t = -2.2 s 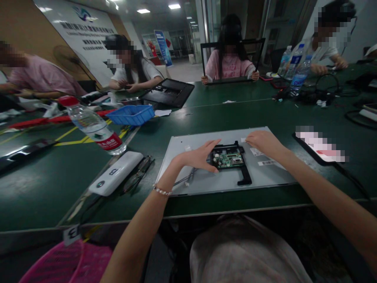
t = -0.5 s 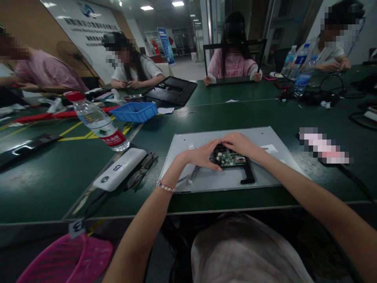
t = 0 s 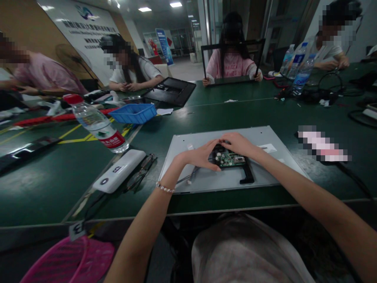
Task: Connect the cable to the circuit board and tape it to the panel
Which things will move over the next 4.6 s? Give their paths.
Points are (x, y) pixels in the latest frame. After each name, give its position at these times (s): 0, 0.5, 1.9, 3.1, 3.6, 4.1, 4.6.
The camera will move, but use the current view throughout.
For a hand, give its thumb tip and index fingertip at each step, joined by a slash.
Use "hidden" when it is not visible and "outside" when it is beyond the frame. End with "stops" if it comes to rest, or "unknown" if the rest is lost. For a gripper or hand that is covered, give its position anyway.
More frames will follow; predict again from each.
small white tape piece: (257, 150) (257, 150) (257, 150) (257, 149) (249, 156) stops
right hand: (221, 144)/(219, 145) (222, 142)/(221, 144) (257, 141)/(252, 138) (260, 150)/(258, 149) (252, 157)/(251, 155) (249, 158)/(247, 156) (249, 157)/(247, 158)

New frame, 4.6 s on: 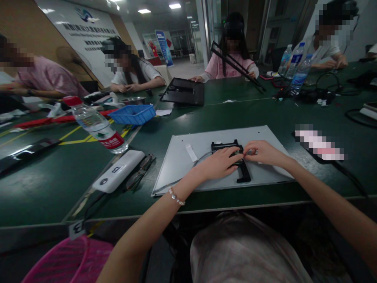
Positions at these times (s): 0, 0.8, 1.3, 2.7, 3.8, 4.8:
long white tape strip: (191, 153) (191, 153) (191, 153) (198, 160) (197, 167) (196, 167)
left hand: (237, 167)/(244, 158) (237, 168)/(245, 158) (237, 168)/(245, 153) (189, 151)/(190, 154) (194, 166)/(193, 167) (194, 166)/(189, 169)
right hand: (246, 157)/(244, 158) (248, 156)/(246, 156) (249, 152)/(247, 152) (247, 152)/(245, 154) (198, 194)/(194, 180) (197, 188)/(193, 182)

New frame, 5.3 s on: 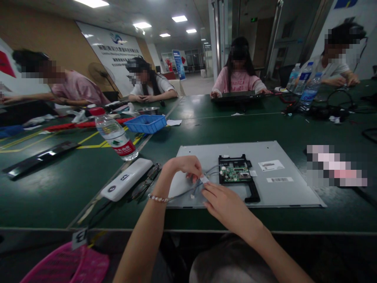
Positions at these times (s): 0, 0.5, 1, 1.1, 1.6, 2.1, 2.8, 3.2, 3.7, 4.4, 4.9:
right hand: (206, 204)/(201, 195) (206, 203)/(202, 199) (206, 202)/(198, 190) (205, 202)/(197, 190) (204, 202)/(200, 196) (204, 202)/(199, 195) (204, 204)/(198, 195) (205, 203)/(199, 197) (203, 201)/(196, 192) (205, 201)/(198, 195) (209, 199)/(206, 201)

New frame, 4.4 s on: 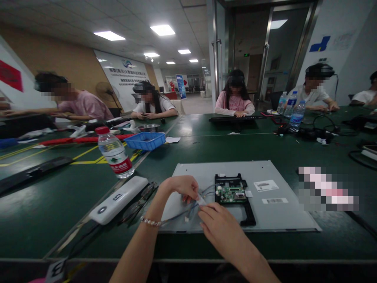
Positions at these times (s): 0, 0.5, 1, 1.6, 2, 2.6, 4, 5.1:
long white tape strip: (201, 200) (201, 201) (201, 199) (199, 189) (195, 183) hidden hidden hidden
small white tape piece: (249, 193) (249, 193) (249, 193) (249, 193) (251, 194) (259, 183) (263, 184) hidden
left hand: (200, 202)/(193, 200) (194, 198)/(188, 200) (198, 189)/(194, 191) (191, 183)/(192, 185) (191, 172)/(190, 167) (215, 173)/(216, 171) (224, 166)/(223, 168) (224, 207)/(225, 171)
right hand: (203, 225)/(196, 217) (207, 222)/(203, 225) (210, 221)/(206, 225) (212, 220)/(207, 224) (254, 194)/(249, 189) (263, 187)/(263, 190) (272, 185)/(268, 187) (249, 204)/(238, 176)

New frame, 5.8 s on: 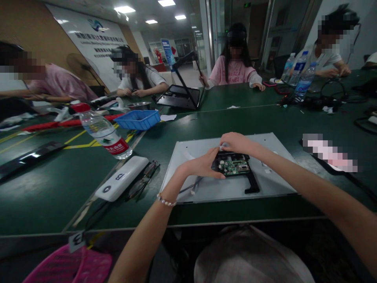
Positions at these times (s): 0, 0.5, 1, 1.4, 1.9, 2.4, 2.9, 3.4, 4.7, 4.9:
small white tape piece: hidden hidden hidden hidden (261, 156) (260, 156) (260, 156) (262, 156) (251, 161) (252, 162)
left hand: (224, 179)/(224, 147) (224, 179)/(225, 149) (224, 179)/(225, 149) (225, 179)/(224, 149) (224, 178)/(222, 148) (224, 178)/(222, 148) (225, 153)/(228, 147) (224, 154)/(227, 149) (248, 178)/(256, 166) (246, 177)/(253, 168)
right hand: (223, 147)/(221, 146) (225, 149)/(225, 151) (225, 151)/(223, 153) (226, 151)/(223, 151) (265, 147)/(260, 146) (272, 164)/(265, 161) (273, 163)/(264, 161) (266, 156)/(262, 155) (256, 166)/(248, 159) (256, 167)/(248, 160)

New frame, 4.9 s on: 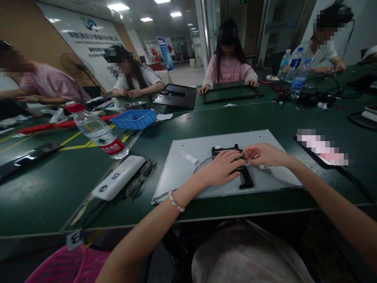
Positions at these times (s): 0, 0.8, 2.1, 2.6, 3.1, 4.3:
long white tape strip: (190, 157) (190, 157) (190, 157) (190, 157) (190, 157) (195, 173)
left hand: (240, 174)/(247, 165) (240, 174)/(247, 165) (239, 173)/(249, 166) (239, 173)/(247, 165) (204, 145)/(203, 136) (192, 166)/(195, 164)
right hand: (250, 164)/(242, 157) (251, 163)/(247, 163) (250, 163)/(248, 163) (251, 165)/(247, 164) (250, 157)/(247, 157) (245, 156)/(240, 157)

